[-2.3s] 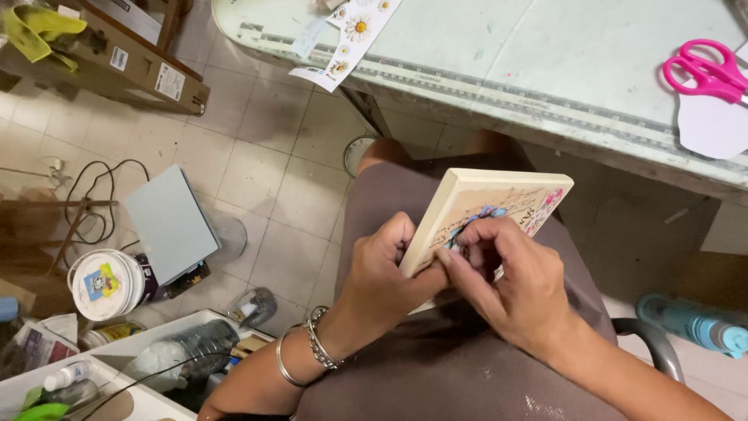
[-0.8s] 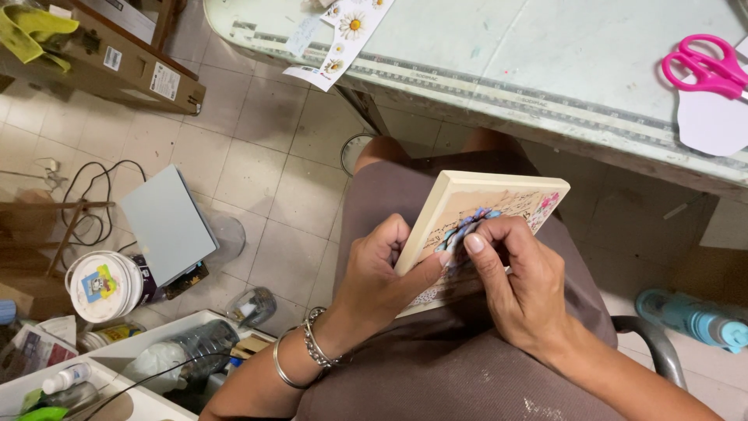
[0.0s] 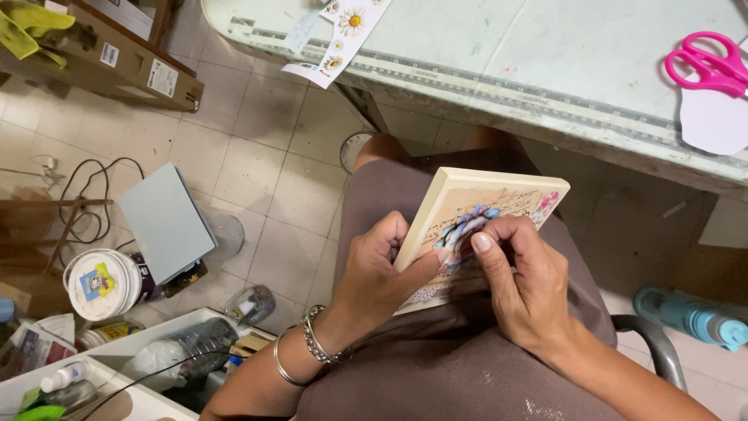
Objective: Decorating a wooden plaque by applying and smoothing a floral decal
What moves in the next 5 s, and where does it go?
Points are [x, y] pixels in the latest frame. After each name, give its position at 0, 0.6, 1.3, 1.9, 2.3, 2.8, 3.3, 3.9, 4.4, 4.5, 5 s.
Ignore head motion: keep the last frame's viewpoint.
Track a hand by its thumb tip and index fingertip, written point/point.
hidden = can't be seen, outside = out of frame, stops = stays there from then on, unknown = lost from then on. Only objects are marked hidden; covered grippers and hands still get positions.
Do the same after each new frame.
decorated wooden plaque: [476, 235] [475, 235] [473, 234] [469, 233] [466, 233] [459, 238] stops
left hand: [442, 255]/[400, 259] [441, 254]/[401, 258] [439, 252]/[397, 258] [435, 247]/[395, 254] [431, 249]/[394, 256] [422, 252]/[412, 233] [447, 220]/[423, 223] [443, 224]/[420, 226] [437, 221]/[425, 212] stops
right hand: [485, 241]/[487, 244] [489, 241]/[491, 246] [490, 241]/[491, 248] [493, 241]/[494, 250] [495, 244]/[495, 250] [481, 255]/[482, 257] [467, 264]/[472, 239] [474, 244]/[470, 254] [478, 245]/[477, 254] [478, 245]/[477, 256] [459, 258]/[458, 223]

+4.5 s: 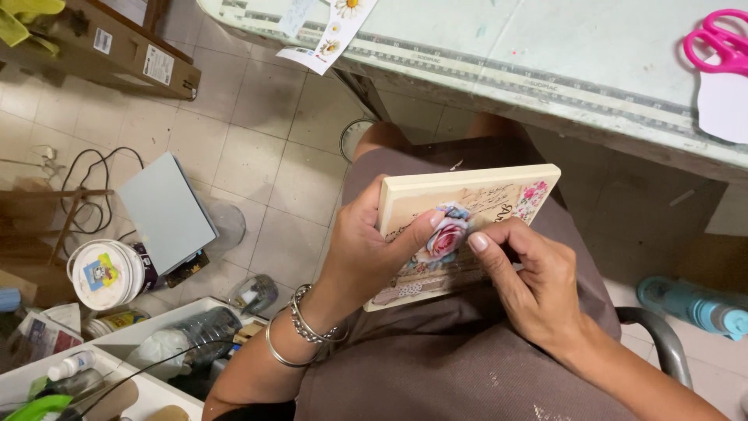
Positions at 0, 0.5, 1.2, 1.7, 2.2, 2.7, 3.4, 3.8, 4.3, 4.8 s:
decorated wooden plaque: [453, 236] [455, 236] [448, 237] [446, 238] [445, 237] [445, 231] [439, 238] [438, 238] [451, 231] [488, 215]
left hand: [438, 217]/[423, 206] [437, 219]/[423, 208] [429, 216]/[422, 197] [431, 222]/[409, 208] [428, 221]/[404, 200] [431, 237]/[418, 210] [417, 212]/[406, 222] [416, 214]/[410, 220] [419, 205]/[411, 211] [434, 216]/[425, 217]
right hand: [480, 241]/[478, 251] [459, 254]/[459, 218] [466, 209]/[466, 168] [458, 215]/[463, 190] [455, 217]/[460, 192] [449, 213]/[462, 187] [440, 217]/[457, 196] [441, 217]/[456, 194] [445, 204]/[463, 157] [468, 213]/[587, 129]

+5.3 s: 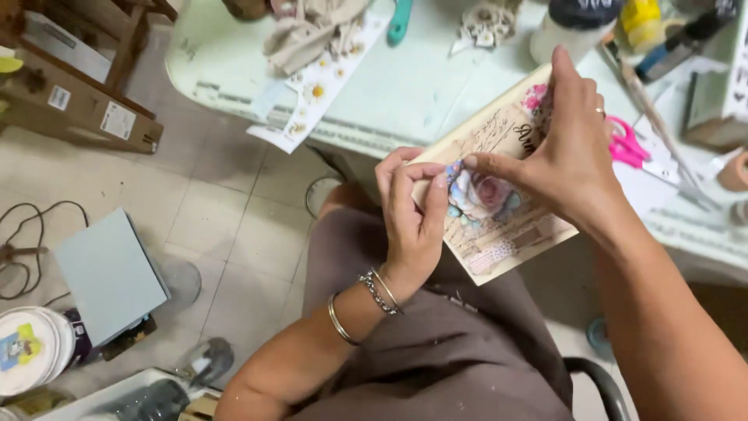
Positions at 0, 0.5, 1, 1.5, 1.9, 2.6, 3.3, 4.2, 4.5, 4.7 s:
decorated wooden plaque: [505, 175] [493, 122] [496, 127] [497, 125] [500, 119] stops
clear decal transfer film: hidden [458, 150] [458, 150] [458, 150] [458, 150] [458, 150] [458, 150] [460, 142] [457, 135] [457, 138]
left hand: [438, 181]/[438, 172] [431, 116]/[429, 112] [433, 123]/[427, 113] [412, 115]/[425, 100] [422, 118]/[431, 100] [426, 115]/[436, 99] [435, 106]/[430, 104] [439, 107]/[432, 108] [428, 117]/[432, 108] [433, 117]/[428, 112]
right hand: [471, 162]/[557, 48] [466, 128]/[465, 98] [463, 144]/[447, 121] [472, 148]/[448, 126] [462, 142]/[447, 119] [472, 137]/[446, 117] stops

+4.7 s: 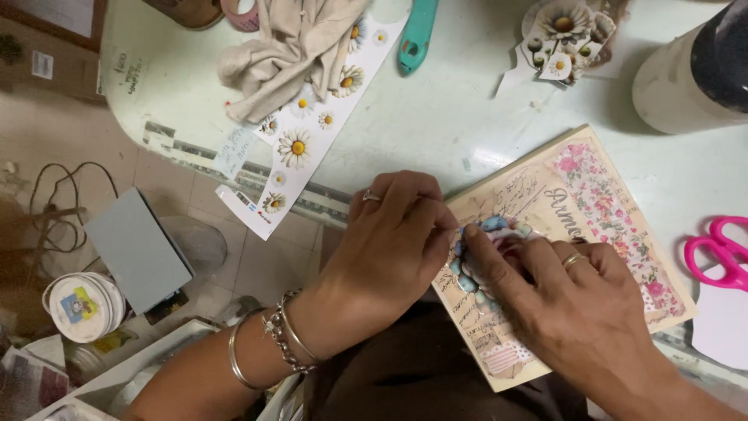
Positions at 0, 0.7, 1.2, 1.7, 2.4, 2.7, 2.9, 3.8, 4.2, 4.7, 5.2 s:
clear decal transfer film: [482, 260] [485, 259] [483, 268] [483, 268] [492, 276] [498, 281] [501, 280] [509, 267] [514, 266] [528, 264] [533, 260]
left hand: [449, 234]/[442, 228] [450, 235]/[449, 233] [440, 248]/[447, 240] [441, 244]/[466, 235] [469, 277]/[459, 290] [481, 280]/[477, 281] [484, 272]/[482, 277] [501, 275]/[493, 271] [509, 295]/[504, 273] [521, 273]/[519, 276] [521, 264]/[514, 275]
right hand: [504, 257]/[470, 227] [504, 256]/[469, 224] [489, 260]/[475, 228] [520, 267]/[479, 232] [521, 266]/[483, 230] [522, 269]/[484, 231] [520, 275]/[486, 231] [537, 304]/[520, 288] [549, 293]/[531, 279] [565, 263]/[558, 269] [569, 279]/[554, 271]

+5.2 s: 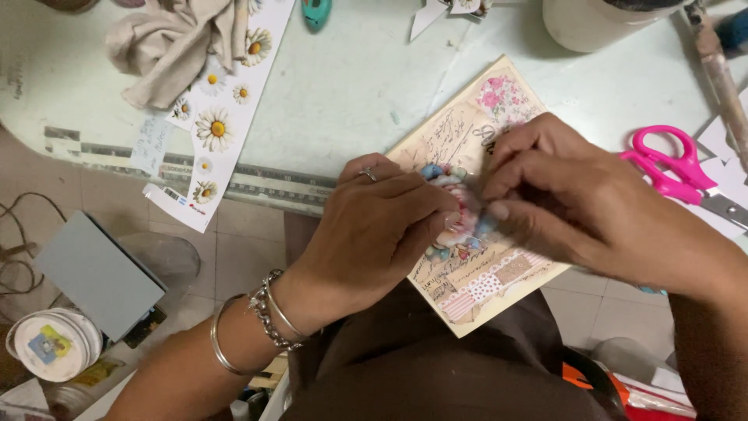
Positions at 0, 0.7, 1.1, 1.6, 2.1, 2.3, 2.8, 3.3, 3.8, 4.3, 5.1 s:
clear decal transfer film: [467, 205] [468, 203] [468, 200] [470, 197] [470, 193] [470, 188] [472, 186] [473, 182] [474, 181] [462, 183] [448, 164]
left hand: [447, 208]/[444, 221] [449, 206]/[445, 218] [450, 205]/[450, 214] [451, 199]/[444, 214] [447, 199]/[448, 203] [446, 194]/[446, 198] [448, 187]/[444, 187] [439, 186]/[440, 181] [436, 179]/[441, 171] [436, 174]/[434, 169] [416, 158]/[415, 165]
right hand: [498, 215]/[485, 211] [492, 223]/[490, 233] [495, 215]/[491, 229] [493, 211]/[497, 229] [499, 202]/[495, 213] [501, 192]/[486, 197] [530, 188]/[502, 176] [508, 189]/[494, 178] [517, 188]/[510, 143] [494, 246]/[485, 215] [499, 244]/[484, 201]

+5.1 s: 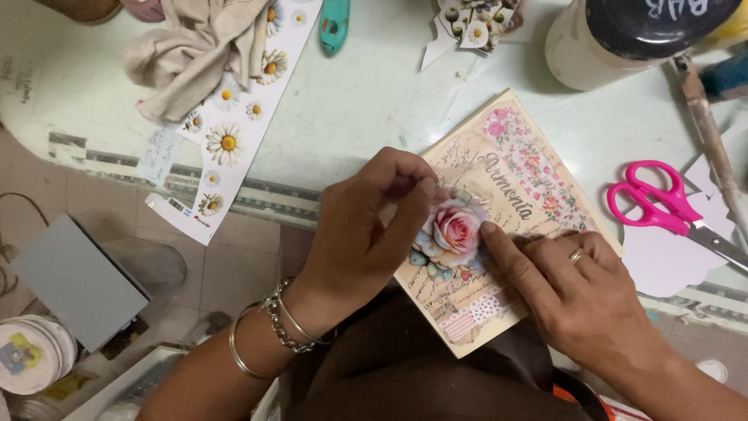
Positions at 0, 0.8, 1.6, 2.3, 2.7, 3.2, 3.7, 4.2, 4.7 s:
clear decal transfer film: [458, 191] [449, 181] [442, 182] [434, 182] [435, 175] [442, 178] [441, 172] [440, 165] [439, 162]
left hand: [431, 185]/[428, 191] [415, 171]/[423, 179] [401, 163]/[413, 171] [391, 162]/[404, 167] [384, 160]/[402, 170] [408, 198]/[401, 185] [410, 189]/[379, 148] [406, 182]/[372, 148] [407, 175]/[371, 142]
right hand: [502, 268]/[488, 226] [503, 253]/[493, 220] [505, 254]/[497, 225] [487, 195]/[485, 145] [475, 175]/[470, 164] [474, 169]/[470, 158] [468, 163]/[469, 158] [469, 150]/[473, 155] [471, 150]/[473, 156]

